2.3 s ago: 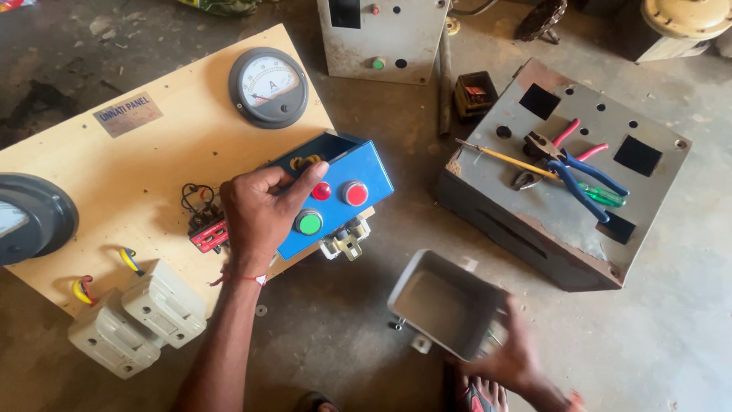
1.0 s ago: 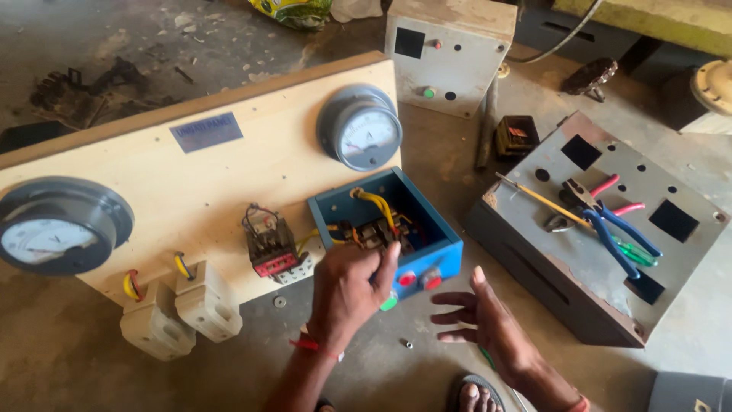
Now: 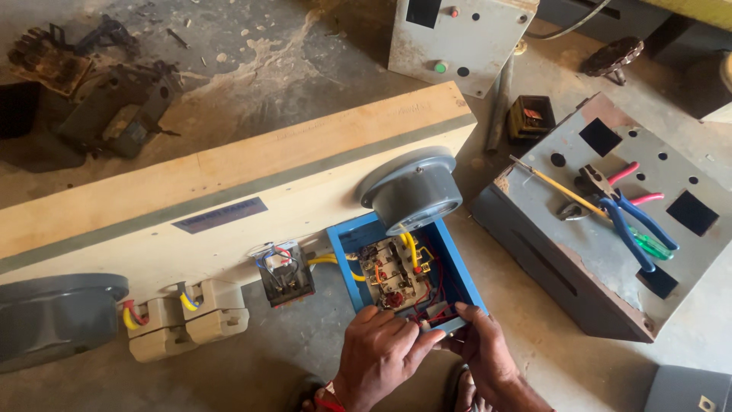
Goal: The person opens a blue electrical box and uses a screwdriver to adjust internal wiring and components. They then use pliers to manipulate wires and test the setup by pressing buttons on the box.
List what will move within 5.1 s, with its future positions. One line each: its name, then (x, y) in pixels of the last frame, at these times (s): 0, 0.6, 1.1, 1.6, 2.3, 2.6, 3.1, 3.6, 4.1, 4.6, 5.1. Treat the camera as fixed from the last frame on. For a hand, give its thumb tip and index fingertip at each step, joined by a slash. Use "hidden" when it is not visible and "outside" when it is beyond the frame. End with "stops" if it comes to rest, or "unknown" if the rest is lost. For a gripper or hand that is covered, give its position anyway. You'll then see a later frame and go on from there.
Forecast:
wooden panel with meters and blue box: (234, 217) (301, 237) (252, 227) stops
green-handled screwdriver with brass-coloured shaft: (592, 208) (592, 208) (606, 202) (597, 222) (577, 261) (543, 273) (484, 266) (410, 239) (391, 246) (375, 243) (435, 242)
left hand: (441, 333)/(409, 343) (437, 369)/(402, 356) (408, 334)/(402, 317) (337, 276)/(337, 258) (394, 280)/(383, 276) (395, 252)/(390, 263) (387, 257)/(407, 247) (393, 267)/(392, 258) (383, 257)/(388, 245) (383, 259)/(391, 241) (379, 265)/(385, 265)
right hand: (466, 307)/(447, 310) (567, 284)/(549, 271) (629, 241)/(636, 229) (639, 238)/(649, 234) (643, 250)/(655, 261) (623, 243)/(633, 262) (569, 223)/(577, 268) (458, 154)/(476, 219) (438, 168)/(448, 228) (331, 210)/(358, 246) (390, 258)/(416, 211)

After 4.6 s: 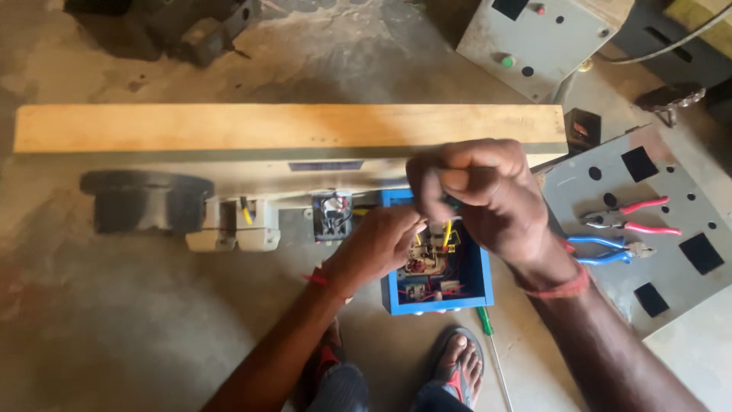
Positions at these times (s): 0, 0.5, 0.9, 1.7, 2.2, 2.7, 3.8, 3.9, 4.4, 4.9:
green-handled screwdriver with brass-coloured shaft: (446, 204) (485, 216) (497, 235) (516, 339) (522, 371) (518, 354) (613, 359) (644, 357) (587, 299) (570, 271)
small brass contact piece: hidden hidden hidden (476, 301) hidden hidden (538, 317) stops
left hand: (419, 231)/(430, 218) (407, 238)/(411, 240) (402, 239)/(421, 235) (463, 306)/(464, 299) (475, 338)/(486, 310) (407, 368)/(411, 355) (401, 272)/(395, 245) (405, 268)/(391, 248) (434, 260)/(458, 241) (440, 269)/(457, 248)
right hand: (441, 161)/(446, 197) (453, 220)/(486, 187) (489, 242)/(511, 216) (542, 352)/(546, 325) (514, 370)/(521, 351) (516, 355)/(520, 339) (592, 337)/(595, 320) (623, 331)/(624, 336) (593, 324)/(642, 338) outside/(638, 283)

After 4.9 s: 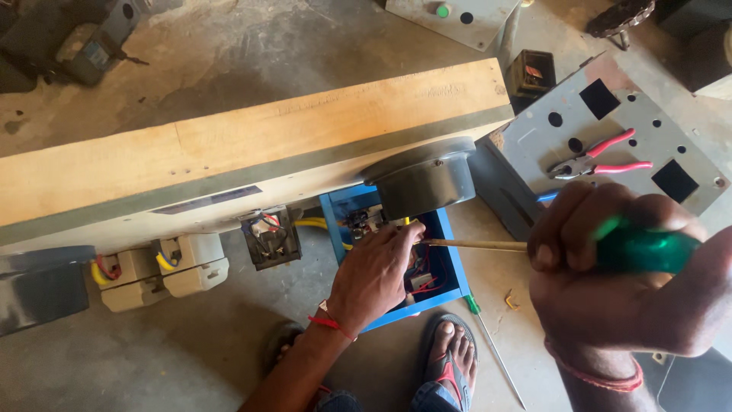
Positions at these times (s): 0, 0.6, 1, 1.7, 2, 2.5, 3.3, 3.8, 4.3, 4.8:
green-handled screwdriver with brass-coloured shaft: (538, 247) (538, 262) (531, 274) (517, 293) (519, 292) (522, 291) (523, 265) (525, 259) (525, 264) (521, 281)
left hand: (405, 257)/(418, 231) (366, 251)/(376, 225) (353, 256)/(336, 226) (350, 258)/(331, 223) (350, 258)/(332, 223) (352, 258)/(332, 223) (349, 258)/(332, 220) (339, 256)/(329, 228) (340, 255)/(330, 227) (341, 257)/(336, 232)
right hand: outside/(617, 248) (701, 260)/(587, 288) (696, 286)/(609, 318) (652, 324)/(589, 350) (662, 320)/(593, 343) (677, 314)/(606, 338) (661, 243)/(588, 295) (667, 250)/(583, 296) (630, 237)/(616, 271) (577, 272)/(603, 306)

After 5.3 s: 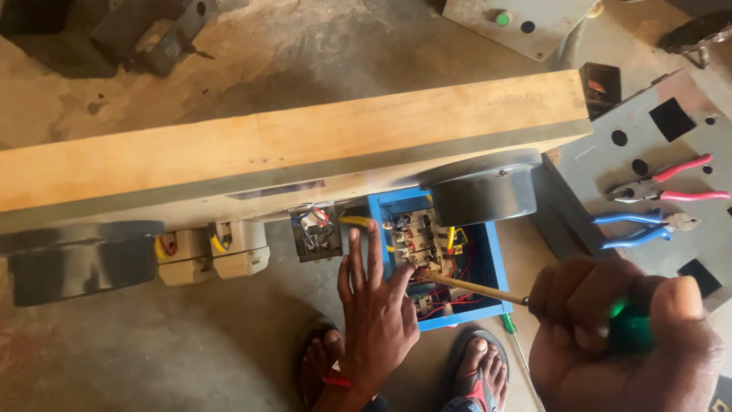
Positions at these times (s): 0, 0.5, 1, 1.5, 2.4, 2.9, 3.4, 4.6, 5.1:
green-handled screwdriver with brass-coloured shaft: (528, 302) (524, 299) (500, 307) (483, 287) (436, 277) (465, 272) (451, 271) (478, 255) (464, 265)
left hand: (403, 298)/(412, 267) (403, 301)/(410, 268) (402, 298)/(414, 266) (405, 297)/(399, 268) (403, 282)/(398, 280) (432, 276)/(432, 242) (453, 266)/(454, 250) (404, 277)/(412, 255) (408, 271)/(403, 271)
right hand: (682, 287)/(615, 346) (696, 280)/(597, 344) (663, 319)/(559, 340) (630, 267)/(551, 308) (535, 235)/(501, 284) (573, 222)/(519, 272) (557, 219)/(516, 272) (475, 255)/(509, 221) (473, 285)/(480, 256)

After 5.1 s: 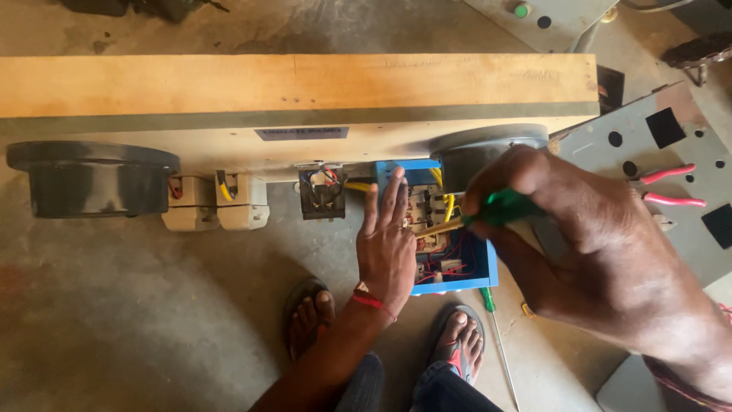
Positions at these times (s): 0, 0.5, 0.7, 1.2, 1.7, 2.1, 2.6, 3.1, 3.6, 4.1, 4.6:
green-handled screwdriver with brass-coloured shaft: (471, 220) (557, 204) (585, 229) (546, 221) (492, 221) (434, 241) (461, 237) (486, 244) (481, 234) (469, 235) (492, 244)
left hand: (402, 243)/(397, 243) (399, 272)/(393, 259) (409, 272)/(404, 247) (477, 243)/(483, 222) (463, 234)/(469, 226) (456, 235)/(466, 225) (459, 243)/(474, 228) (441, 235)/(436, 232) (446, 230)/(444, 225) (445, 244)/(444, 231) (450, 224)/(447, 229)
right hand: (476, 240)/(488, 210) (538, 217)/(595, 135) (587, 232)/(627, 200) (560, 221)/(592, 213) (501, 217)/(543, 219) (501, 178)/(483, 211) (462, 242)/(478, 218) (509, 252)/(531, 235) (508, 250)/(538, 245) (517, 243)/(537, 227) (535, 231)/(564, 228)

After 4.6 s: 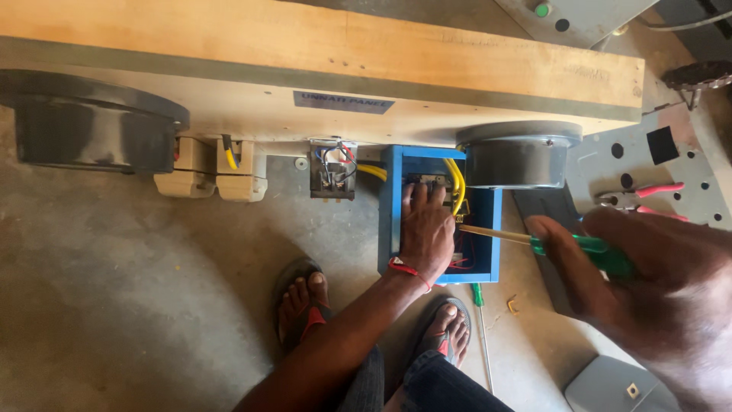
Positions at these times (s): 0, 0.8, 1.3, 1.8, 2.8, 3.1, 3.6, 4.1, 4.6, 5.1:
green-handled screwdriver with brass-coloured shaft: (538, 243) (542, 254) (539, 246) (540, 243) (492, 375) stops
left hand: (450, 217)/(445, 222) (450, 217)/(446, 219) (448, 219)/(445, 221) (450, 223)/(449, 221) (464, 257)/(460, 256) (460, 256)/(457, 256) (460, 250)/(463, 244) (456, 245)/(465, 228) (480, 271)/(454, 262) (434, 221)/(441, 196)
right hand: (556, 233)/(585, 233) (551, 250)/(580, 241) (548, 260)/(582, 260) (569, 268)/(580, 251) (510, 297)/(514, 292) (469, 252)/(471, 253) (471, 255)/(474, 247) (507, 277)/(509, 272) (502, 317)/(512, 315) (500, 299)/(510, 273)

